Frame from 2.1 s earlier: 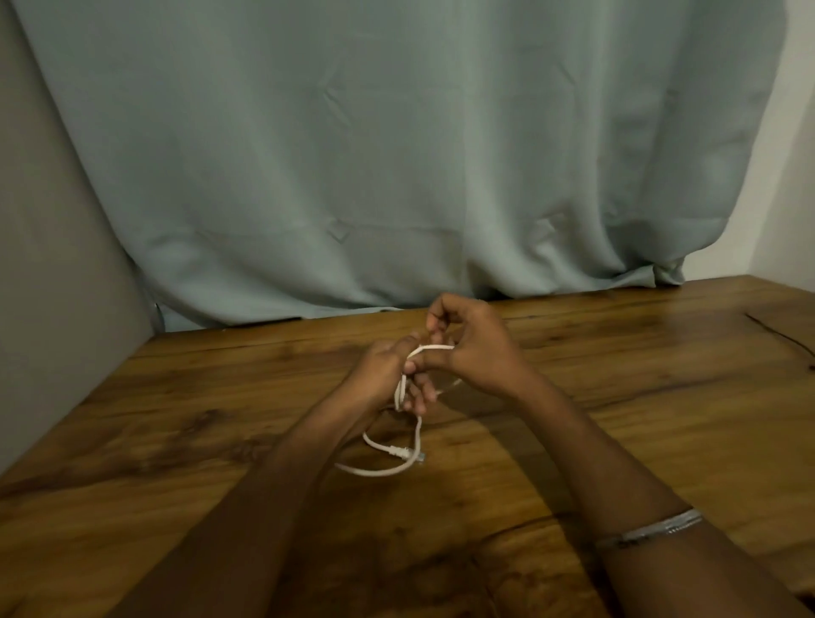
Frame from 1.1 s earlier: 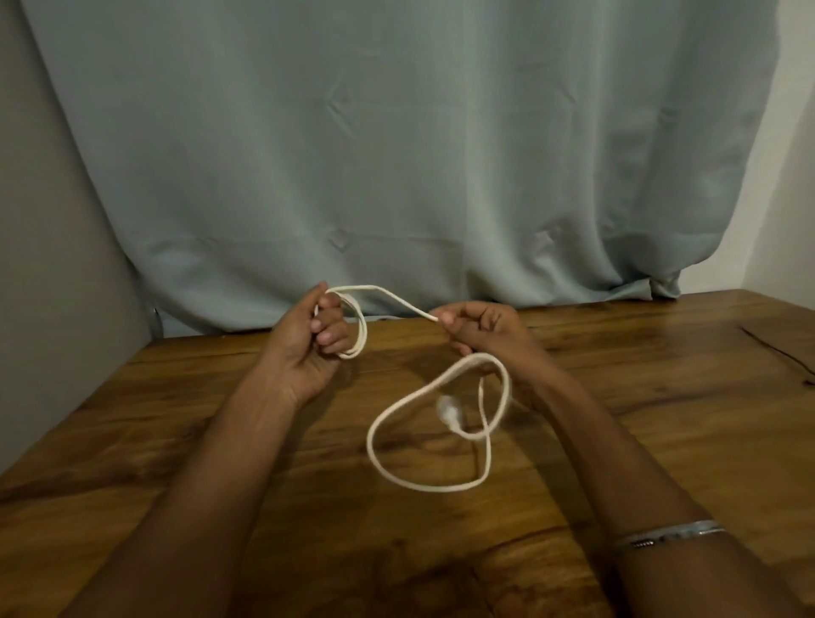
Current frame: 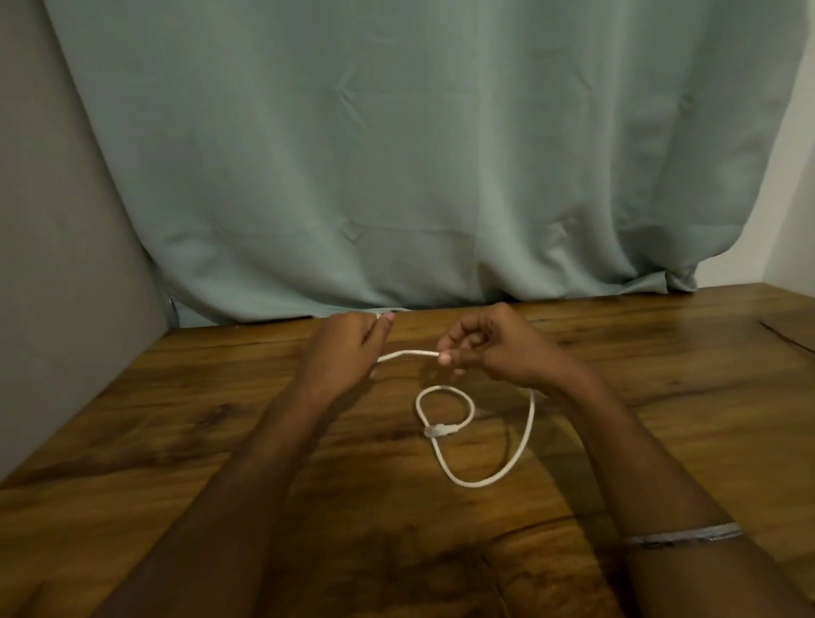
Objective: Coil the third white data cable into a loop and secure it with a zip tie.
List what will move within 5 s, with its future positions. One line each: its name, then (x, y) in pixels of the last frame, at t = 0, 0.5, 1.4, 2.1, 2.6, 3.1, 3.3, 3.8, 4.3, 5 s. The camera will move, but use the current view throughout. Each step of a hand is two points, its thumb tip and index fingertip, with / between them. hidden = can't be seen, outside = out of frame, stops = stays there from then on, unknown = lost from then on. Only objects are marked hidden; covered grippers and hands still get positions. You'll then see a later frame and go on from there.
white data cable: (401, 353) (422, 337) (426, 326) (351, 309) (439, 374) (422, 335) (424, 331) (387, 323) (355, 312) (424, 360)
left hand: (393, 311)/(372, 351) (402, 281)/(412, 321) (407, 283)/(409, 311) (334, 274)/(351, 299) (439, 331)/(442, 353) (404, 283)/(406, 316) (397, 267)/(412, 314) (372, 282)/(362, 308) (328, 281)/(329, 303) (419, 331)/(434, 350)
right hand: (440, 364)/(441, 353) (440, 306)/(414, 323) (447, 313)/(429, 309) (426, 354)/(420, 351) (427, 331)/(449, 313) (436, 319)/(425, 336) (441, 312)/(432, 326) (446, 324)/(435, 328) (460, 321)/(458, 320) (400, 383)/(424, 333)

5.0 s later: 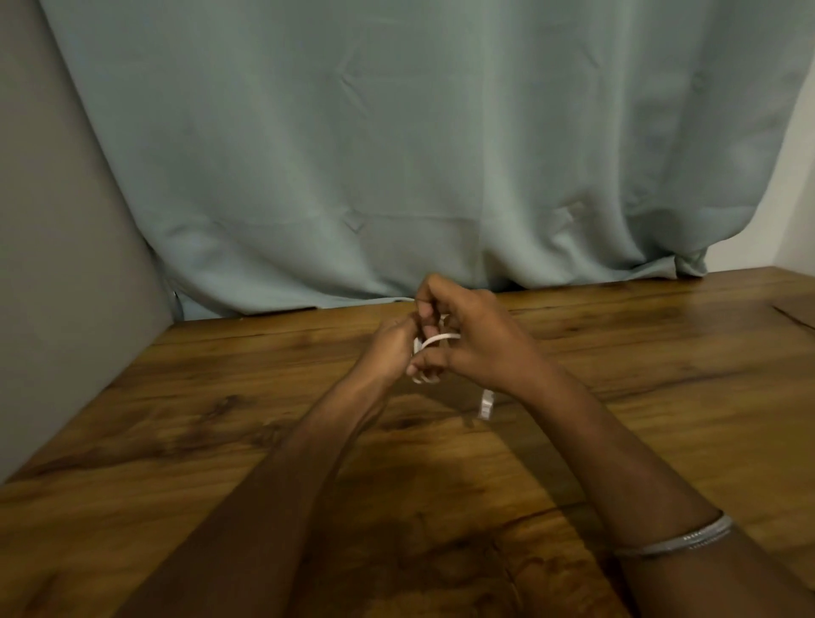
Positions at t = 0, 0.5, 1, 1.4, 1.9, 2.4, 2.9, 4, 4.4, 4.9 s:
white data cable: (430, 348) (445, 354) (435, 336) (460, 335) (434, 329) (453, 315) (457, 333) (679, 345) (686, 343) (516, 337)
black zip tie: (795, 317) (795, 317) (795, 317) (795, 317) (795, 317) (795, 317) (795, 317) outside (789, 319) (656, 289)
left hand: (424, 319)/(440, 338) (442, 304)/(432, 337) (401, 282)/(432, 323) (453, 309)/(451, 313) (413, 302)/(418, 302) (441, 314)/(430, 287) (444, 313)/(449, 319) (656, 316)/(658, 331) (664, 316)/(664, 333) (491, 314)/(495, 329)
right hand: (406, 372)/(430, 321) (436, 336)/(426, 334) (442, 305)/(435, 324) (456, 298)/(450, 319) (438, 310)/(434, 333) (470, 285)/(462, 300) (467, 294)/(450, 295) outside (791, 341)/(799, 340) (605, 312)/(604, 319)

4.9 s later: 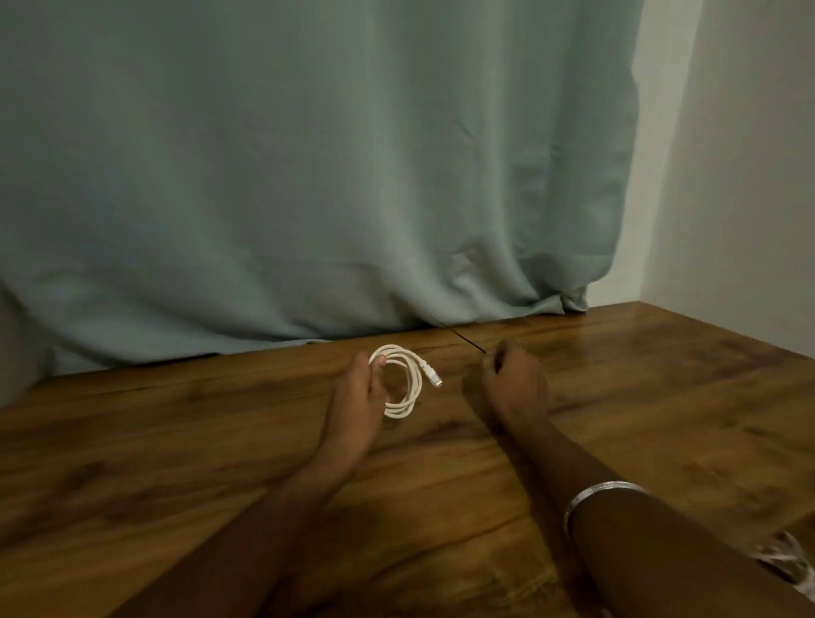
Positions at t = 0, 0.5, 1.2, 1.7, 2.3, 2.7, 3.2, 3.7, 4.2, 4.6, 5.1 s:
white data cable: (399, 381) (326, 389) (368, 413) (317, 384) (322, 380) (351, 383) (353, 388) (347, 387) (335, 398) (304, 393) (301, 400)
black zip tie: (474, 344) (254, 364) (342, 419) (383, 365) (315, 392) (352, 455) (345, 450) (347, 448) (343, 448) (291, 395) (296, 386)
left hand: (373, 361)/(381, 373) (305, 366)/(322, 372) (355, 385)/(368, 394) (294, 364)/(297, 376) (305, 364)/(307, 375) (336, 374)/(338, 386) (356, 381)/(356, 387) (353, 374)/(338, 359) (335, 367)/(347, 371) (299, 358)/(308, 363) (299, 363)/(309, 372)
right hand: (483, 352)/(484, 358) (356, 381)/(347, 378) (354, 367)/(347, 373) (396, 322)/(382, 331) (336, 378)/(331, 395) (345, 375)/(338, 383) (352, 366)/(360, 381) (349, 370)/(357, 384) (328, 374)/(331, 393) (322, 389)/(313, 393) (381, 319)/(357, 328)

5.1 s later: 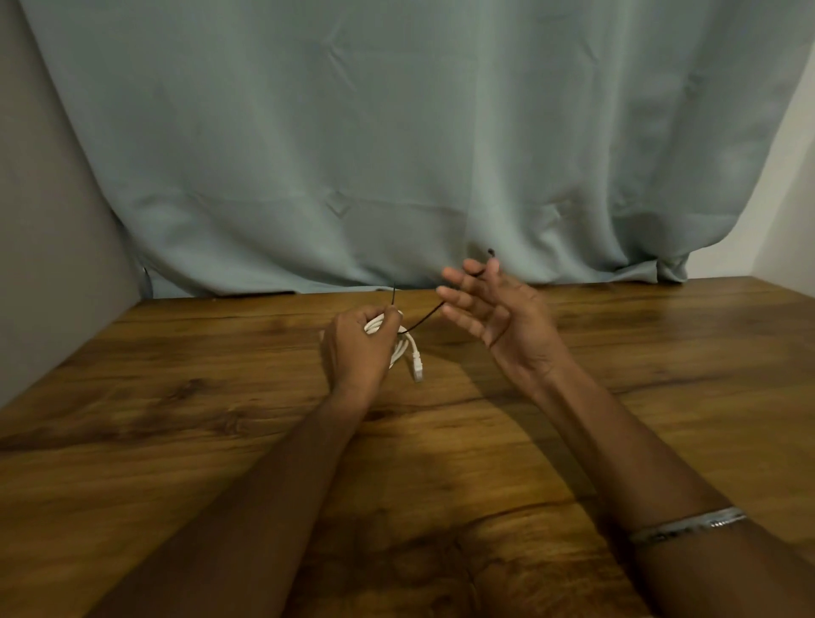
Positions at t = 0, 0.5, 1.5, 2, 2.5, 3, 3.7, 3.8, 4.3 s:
white data cable: (392, 342) (412, 342) (418, 349) (418, 350) (418, 350) (417, 350) (417, 352) (418, 356) (426, 362)
black zip tie: (424, 317) (442, 358) (434, 353) (434, 354) (433, 353) (431, 354) (441, 355) (441, 352) (441, 346)
left hand: (394, 303)/(400, 314) (418, 311)/(422, 316) (425, 317)/(429, 330) (426, 317)/(430, 330) (426, 317)/(430, 328) (425, 318)/(429, 331) (430, 319)/(431, 329) (430, 321)/(436, 328) (442, 317)/(448, 312)
right hand: (492, 262)/(461, 270) (466, 300)/(461, 290) (454, 314)/(450, 301) (456, 313)/(450, 300) (455, 314)/(449, 301) (453, 314)/(447, 302) (444, 324)/(437, 317) (446, 323)/(439, 320) (447, 313)/(447, 311)

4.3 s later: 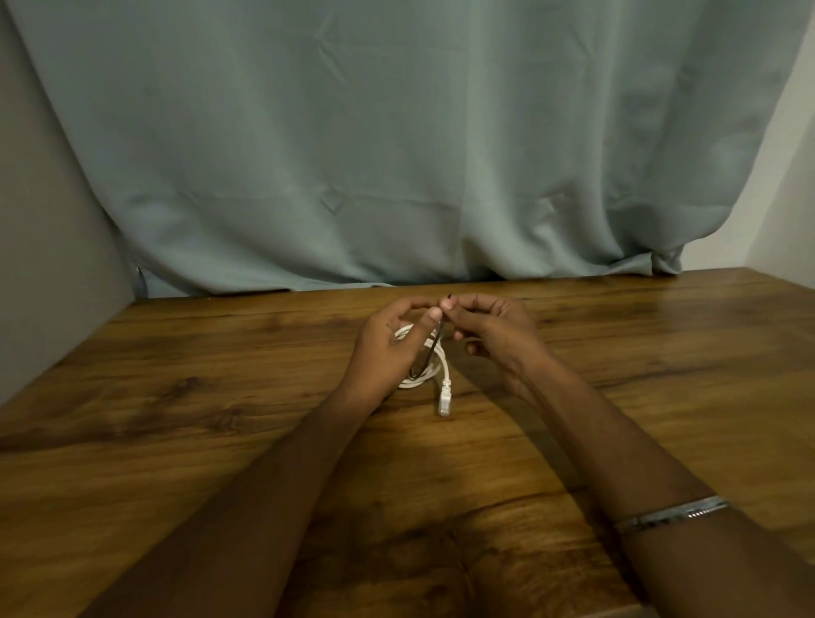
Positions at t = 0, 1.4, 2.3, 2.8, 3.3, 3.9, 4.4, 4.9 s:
white data cable: (422, 357) (417, 361) (451, 370) (431, 359) (425, 358) (419, 351) (419, 337) (443, 329)
black zip tie: (436, 340) (487, 261) (500, 285) (442, 306) (445, 248) (428, 278) (424, 304) (450, 302)
left hand: (436, 311)/(442, 306) (436, 321)/(441, 326) (462, 337)/(467, 332) (438, 332)/(435, 321) (433, 330)/(428, 326) (422, 319)/(420, 318) (420, 307)/(417, 299) (444, 333)/(442, 322)
right hand: (442, 307)/(441, 306) (454, 298)/(448, 305) (478, 307)/(470, 300) (452, 308)/(462, 316) (456, 288)/(461, 285) (420, 322)/(412, 296) (425, 322)/(420, 313) (451, 316)/(447, 317)

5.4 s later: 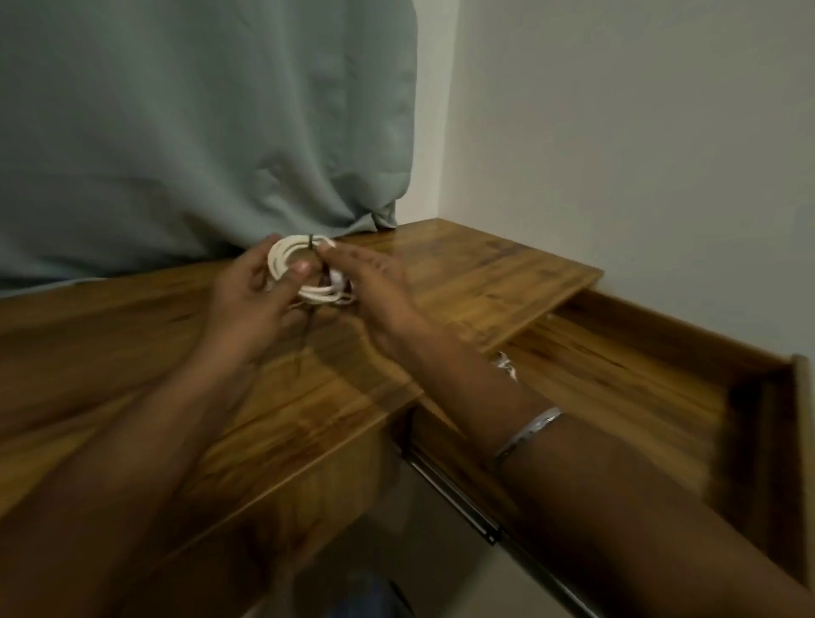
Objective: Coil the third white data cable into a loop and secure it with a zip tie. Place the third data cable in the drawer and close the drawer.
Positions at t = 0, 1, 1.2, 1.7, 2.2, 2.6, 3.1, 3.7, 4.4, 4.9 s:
white data cable: (309, 270) (531, 431) (531, 433) (531, 428) (585, 441) (585, 441) (585, 441) hidden hidden hidden
black zip tie: (307, 319) hidden hidden (532, 426) (531, 428) (531, 428) (531, 428) hidden hidden hidden
wooden drawer: (624, 414) (624, 414) (624, 414) (624, 414) (624, 414) (625, 439) (583, 422) (540, 390) (510, 369) (510, 376)
left hand: (317, 263)/(312, 239) (507, 426)/(496, 414) (507, 414)/(489, 420) (509, 390)/(504, 406) (758, 509)/(746, 474) outside (738, 613)/(736, 544) (570, 553)/(579, 472) (477, 446)/(472, 394) (501, 416)/(484, 359)
right hand: (328, 253)/(321, 256) (495, 404)/(495, 405) (490, 395)/(495, 408) (491, 378)/(489, 391) (637, 356)/(634, 345) (796, 452)/(800, 450) (749, 417)/(725, 423) (638, 402)/(631, 364) (523, 372)/(513, 357) (516, 334)/(525, 308)

